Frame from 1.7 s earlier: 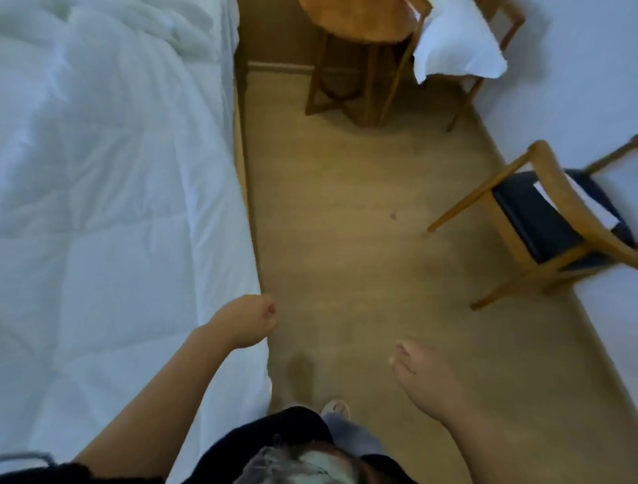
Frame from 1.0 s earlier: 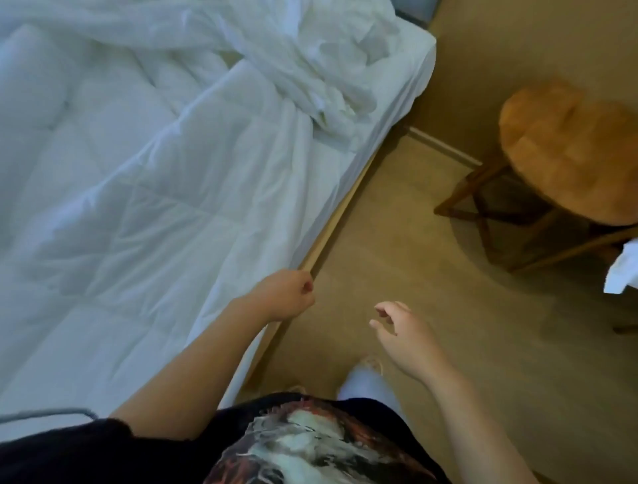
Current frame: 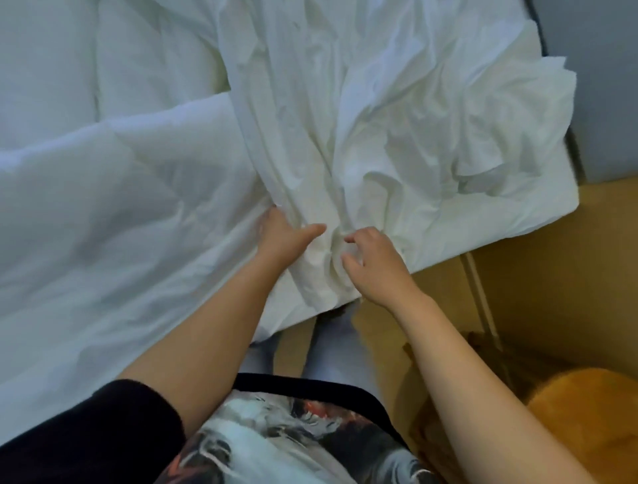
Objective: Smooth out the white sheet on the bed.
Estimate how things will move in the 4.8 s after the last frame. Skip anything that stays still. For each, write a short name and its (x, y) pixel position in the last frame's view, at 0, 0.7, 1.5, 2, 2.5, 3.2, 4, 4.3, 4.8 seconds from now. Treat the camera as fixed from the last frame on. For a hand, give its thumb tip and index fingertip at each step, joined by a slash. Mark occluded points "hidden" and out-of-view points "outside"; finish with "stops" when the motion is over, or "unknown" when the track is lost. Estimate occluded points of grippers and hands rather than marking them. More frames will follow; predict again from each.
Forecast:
white sheet (duvet cover): (389, 120) (396, 96) (384, 77) (377, 73) (393, 76) (390, 70) (403, 67) (387, 77) (360, 87)
left hand: (328, 224)/(298, 207) (410, 149)/(378, 146) (395, 122)/(379, 98) (368, 103)/(284, 127) (422, 118)/(397, 111) (401, 103)/(375, 92) (380, 120)/(355, 104) (341, 144)/(324, 129) (349, 140)/(328, 128)
right hand: (344, 249)/(345, 234) (418, 165)/(420, 138) (398, 135)/(392, 115) (396, 129)/(395, 107) (384, 144)/(376, 122) (415, 147)/(412, 110) (457, 101)/(472, 104) (458, 109)/(461, 119) (358, 145)/(347, 123)

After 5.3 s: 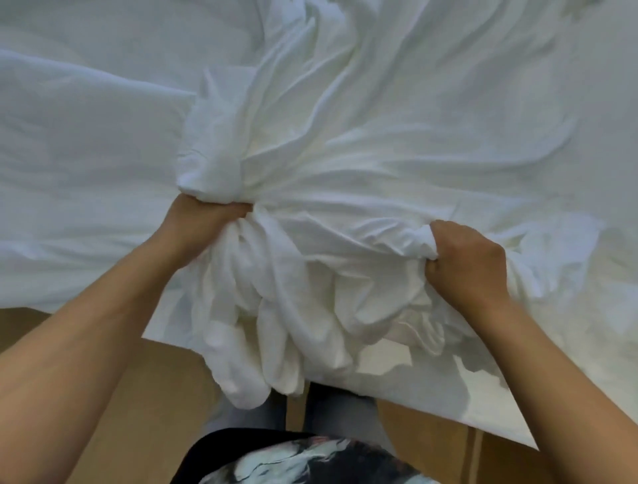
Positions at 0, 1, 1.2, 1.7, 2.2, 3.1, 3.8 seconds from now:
white sheet (duvet cover): (379, 190) (309, 152) (282, 131) (282, 138) (273, 149) (156, 122) (138, 119)
white quilted duvet: (90, 140) (12, 121) outside outside outside outside outside
left hand: (264, 206)/(238, 181) (233, 186)/(221, 175) (151, 167)/(137, 152) (164, 190)/(151, 179) (166, 198)/(156, 187) (38, 169)/(60, 171) (42, 171)/(49, 167)
right hand: (443, 258)/(440, 252) (315, 236)/(301, 220) (312, 204)/(311, 210) (261, 228)/(266, 183) (211, 219)/(214, 213) (224, 195)/(227, 197) (141, 190)/(129, 179)

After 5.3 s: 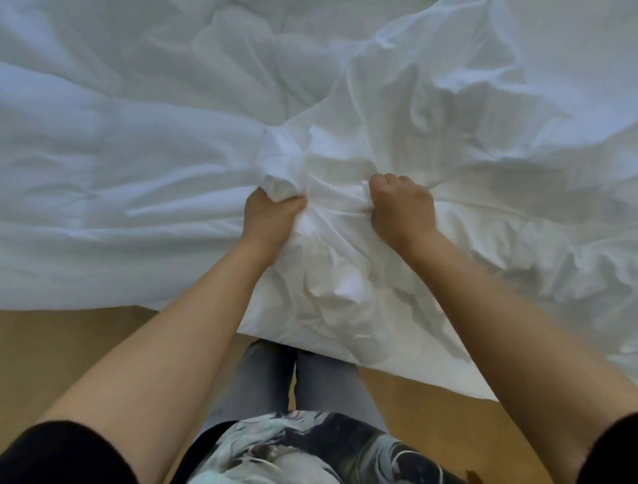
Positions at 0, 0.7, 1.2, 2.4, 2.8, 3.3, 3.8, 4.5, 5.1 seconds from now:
white sheet (duvet cover): (459, 180) (428, 144) (365, 147) (393, 146) (397, 82) (407, 127) (571, 95) (625, 95) outside
white quilted duvet: (150, 130) (82, 72) (36, 62) (46, 70) (12, 20) (92, 57) (269, 17) outside outside
left hand: (305, 199)/(298, 192) (226, 149)/(219, 139) (198, 125)/(231, 126) (265, 200)/(277, 228) (145, 144)/(196, 145) (210, 106)/(234, 123) (442, 62)/(452, 72) (493, 148)/(487, 149) (553, 51)/(540, 78)
right hand: (387, 190)/(385, 195) (428, 206)/(443, 180) (307, 172)/(300, 163) (315, 162)/(325, 164) (393, 145)/(395, 135) (317, 179)/(339, 115) (575, 112)/(573, 122) (505, 105)/(510, 95) (477, 87)/(470, 83)

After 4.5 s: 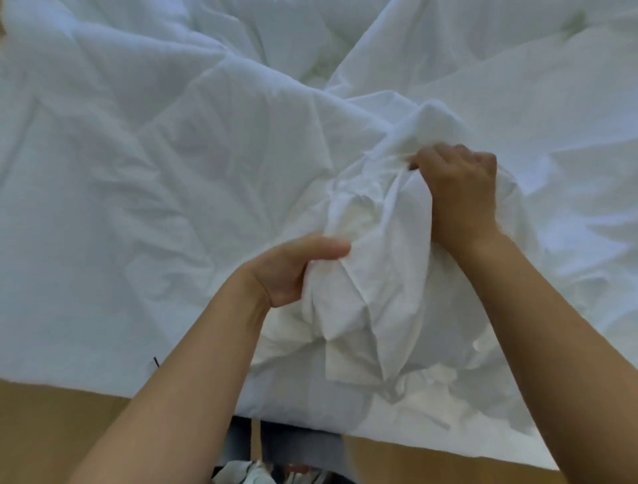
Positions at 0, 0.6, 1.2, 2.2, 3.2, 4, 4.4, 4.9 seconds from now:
white sheet (duvet cover): (508, 190) (519, 176) (490, 170) (461, 171) (396, 224) (309, 260) (322, 255) (319, 276)
white quilted duvet: (224, 140) (185, 151) (180, 150) (178, 156) (201, 188) (147, 203) (124, 195) (76, 182)
left hand: (374, 268)/(388, 250) (378, 213)/(397, 210) (355, 210)/(371, 216) (348, 252)/(343, 239) (284, 345)/(286, 316) (205, 284)/(197, 283) (205, 294)/(190, 292) (128, 302)/(183, 340)
right hand: (423, 182)/(423, 175) (373, 189)/(364, 188) (358, 190)/(375, 205) (360, 194)/(382, 166) (306, 288)/(305, 283) (201, 339)/(187, 367) (193, 338)/(199, 335) (195, 303)/(213, 292)

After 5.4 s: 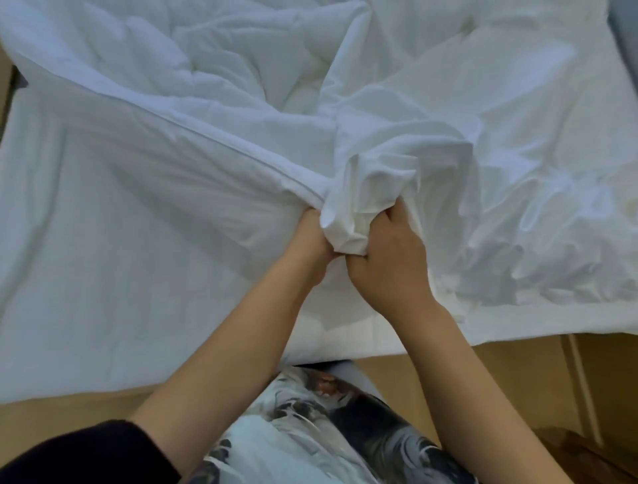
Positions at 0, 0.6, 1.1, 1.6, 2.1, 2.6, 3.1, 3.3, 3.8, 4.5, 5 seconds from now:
white sheet (duvet cover): (469, 150) (491, 131) (460, 129) (448, 131) (464, 138) (463, 134) (438, 163) (416, 184) (420, 185) (415, 184) (408, 184)
white quilted duvet: (219, 100) (222, 82) (225, 90) (221, 77) (208, 84) (209, 72) (197, 120) (200, 149) (185, 142) (178, 137) (177, 141)
left hand: (353, 201)/(358, 209) (333, 210)/(345, 203) (327, 196)/(342, 195) (301, 175)/(303, 197) (318, 197)/(322, 212) (357, 205)/(347, 187) (316, 216)/(317, 220) (312, 223)/(297, 222) (329, 239)/(326, 221) (316, 250)/(317, 225) (313, 235)/(307, 232)
right hand: (351, 242)/(354, 204) (342, 217)/(338, 184) (336, 219)/(327, 215) (352, 208)/(343, 202) (344, 218)/(354, 211) (324, 176)/(336, 179) (354, 249)/(341, 244) (337, 240)/(335, 234) (327, 222)/(325, 227) (326, 212)/(320, 217) (323, 221)/(330, 225)

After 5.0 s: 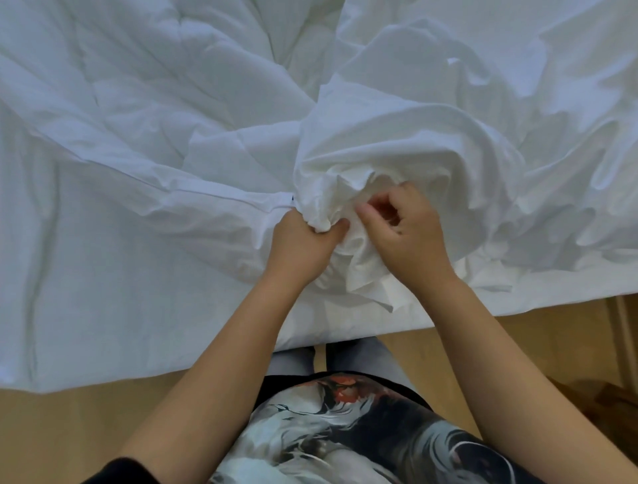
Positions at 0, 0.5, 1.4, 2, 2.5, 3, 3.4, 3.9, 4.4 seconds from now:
white sheet (duvet cover): (469, 145) (463, 150) outside outside outside outside outside outside outside
white quilted duvet: (169, 115) (161, 127) outside outside (483, 0) outside outside outside outside
left hand: (345, 216)/(337, 214) (319, 220)/(313, 219) outside (586, 294)/(586, 271) outside/(624, 150) outside outside/(597, 73) outside outside
right hand: (357, 201)/(365, 204) (317, 247)/(318, 235) outside outside outside outside outside outside outside

